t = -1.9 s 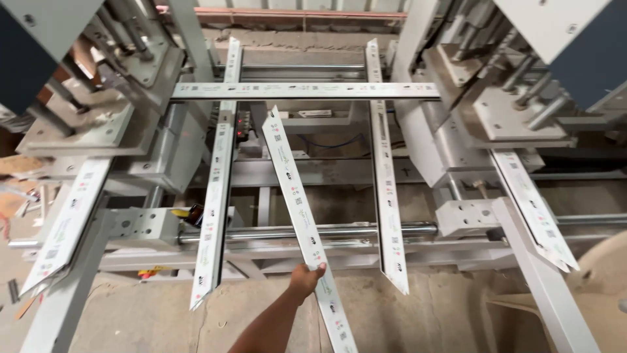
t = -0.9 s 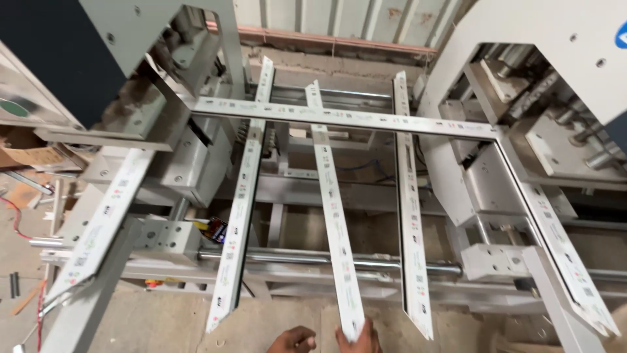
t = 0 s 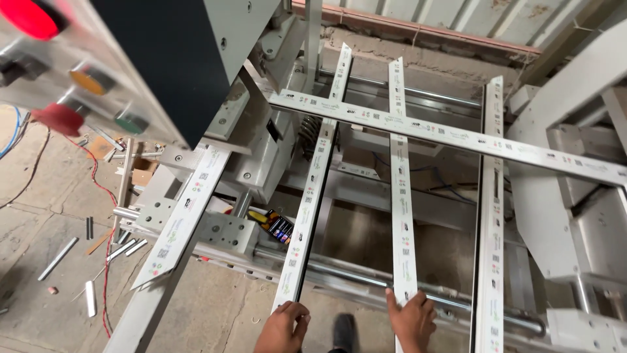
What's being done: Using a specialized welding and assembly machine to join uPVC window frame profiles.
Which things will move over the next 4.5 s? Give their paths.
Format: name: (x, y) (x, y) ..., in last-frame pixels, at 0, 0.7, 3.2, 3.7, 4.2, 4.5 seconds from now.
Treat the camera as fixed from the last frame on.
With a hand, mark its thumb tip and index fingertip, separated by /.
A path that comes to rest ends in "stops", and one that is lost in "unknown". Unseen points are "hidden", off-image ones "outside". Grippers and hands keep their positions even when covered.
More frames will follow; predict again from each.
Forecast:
U-shaped welded white uPVC frame: (446, 134) (406, 109) outside outside outside outside
left hand: (307, 319)/(305, 316) (187, 249)/(154, 248) unknown
right hand: (389, 290)/(421, 292) (450, 141)/(455, 123) outside unknown

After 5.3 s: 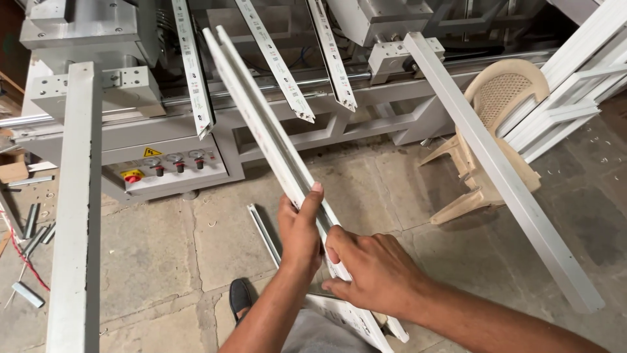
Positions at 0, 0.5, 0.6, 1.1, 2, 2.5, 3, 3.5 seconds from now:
U-shaped welded white uPVC frame: (299, 191) (292, 166) (295, 162) (302, 165) (286, 163) (288, 163) (286, 164) (262, 167)
small cream insert block: (400, 296) (390, 324) (388, 319) (402, 274) hidden hidden hidden hidden
left hand: (316, 187)/(314, 189) (311, 168)/(309, 170) (314, 166)/(300, 169) (324, 169)/(321, 173) (307, 169)/(304, 173) (307, 168)/(305, 174) (305, 170)/(305, 176) (290, 176)/(287, 183)
right hand: (332, 285)/(339, 256) (369, 343)/(380, 322) (403, 348)/(407, 331) (387, 277)/(382, 250) (361, 280)/(358, 254) (362, 279)/(362, 252) (360, 272)/(359, 250) (357, 268)/(372, 264)

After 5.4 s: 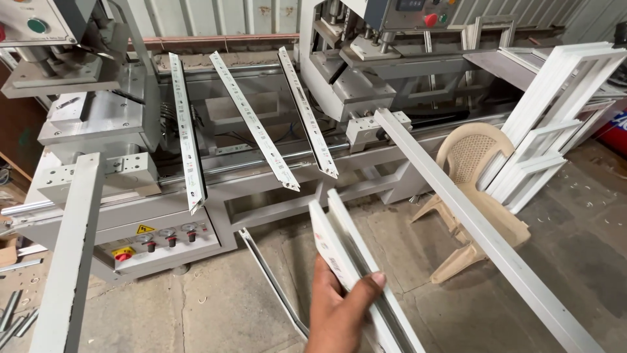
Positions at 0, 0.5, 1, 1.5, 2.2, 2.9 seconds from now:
U-shaped welded white uPVC frame: (377, 304) (369, 310) (358, 314) (361, 311) (340, 296) (336, 289)
small cream insert block: hidden hidden hidden (427, 339) (382, 306) (395, 270)
left hand: (376, 279)/(347, 237) (364, 288)/(341, 241) (359, 279)/(328, 238) (354, 275)/(311, 228) (335, 267)/(326, 238) (336, 275)/(330, 244)

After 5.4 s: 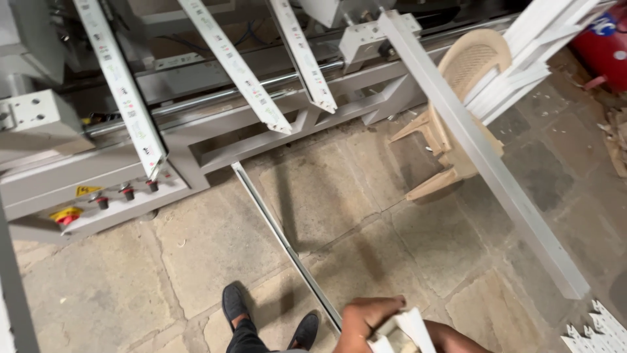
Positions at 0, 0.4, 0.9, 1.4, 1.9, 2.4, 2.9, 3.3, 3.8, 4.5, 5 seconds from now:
U-shaped welded white uPVC frame: (416, 338) outside outside (406, 295) (384, 344) (279, 346) (219, 308) (402, 330) (396, 328) (428, 334) outside
small cream insert block: (397, 340) (402, 329) (402, 292) (401, 224) (236, 292) hidden hidden hidden hidden outside outside
left hand: (407, 325)/(404, 317) (409, 327)/(389, 288) (409, 299)/(403, 275) (452, 270)/(408, 249) (286, 294)/(278, 275) (100, 310)/(130, 283) (126, 308)/(127, 300) outside/(399, 338) outside outside/(415, 335) outside/(539, 313)
right hand: (404, 352)/(382, 333) (416, 341)/(403, 329) unknown

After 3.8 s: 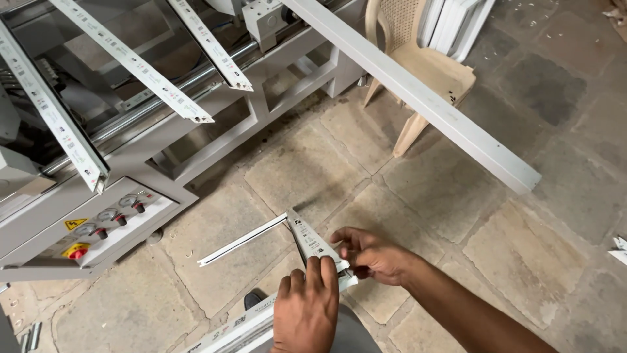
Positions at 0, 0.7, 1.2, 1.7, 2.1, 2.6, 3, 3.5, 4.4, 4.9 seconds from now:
U-shaped welded white uPVC frame: (315, 250) (338, 246) (423, 218) (381, 218) (576, 268) (501, 226) (522, 291) (398, 250) (347, 215) (352, 237)
small cream insert block: hidden (469, 254) (387, 299) (475, 296) hidden hidden hidden hidden hidden hidden
left hand: (326, 282)/(319, 270) (334, 290)/(325, 250) (375, 240)/(367, 182) (237, 192)/(244, 158) (554, 302)/(556, 217) (585, 302)/outside (467, 325)/(542, 323) (442, 221)/(443, 244) (352, 160)/(361, 180) (348, 151)/(357, 175)
right hand: (350, 267)/(333, 245) (473, 242)/(468, 227) (416, 273)/(393, 282) (518, 284)/(496, 282) (423, 243)/(437, 230) (411, 259)/(446, 268) (377, 265)/(399, 262) (339, 237)/(352, 227) (330, 259)/(341, 236) (338, 280)/(341, 259)

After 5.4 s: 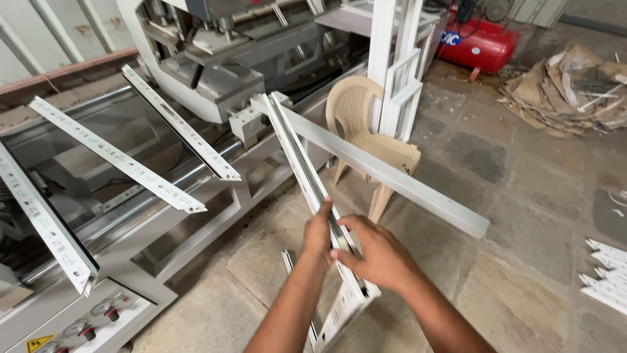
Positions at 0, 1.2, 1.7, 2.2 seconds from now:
U-shaped welded white uPVC frame: (338, 265) (342, 257) (350, 273) (365, 276)
left hand: (328, 198)/(339, 210) (332, 193)/(343, 207) (337, 195)/(346, 215) (347, 187)/(352, 203)
right hand: (339, 249)/(342, 224) (342, 273)/(334, 212) (332, 271)/(341, 215) (351, 249)/(355, 205)

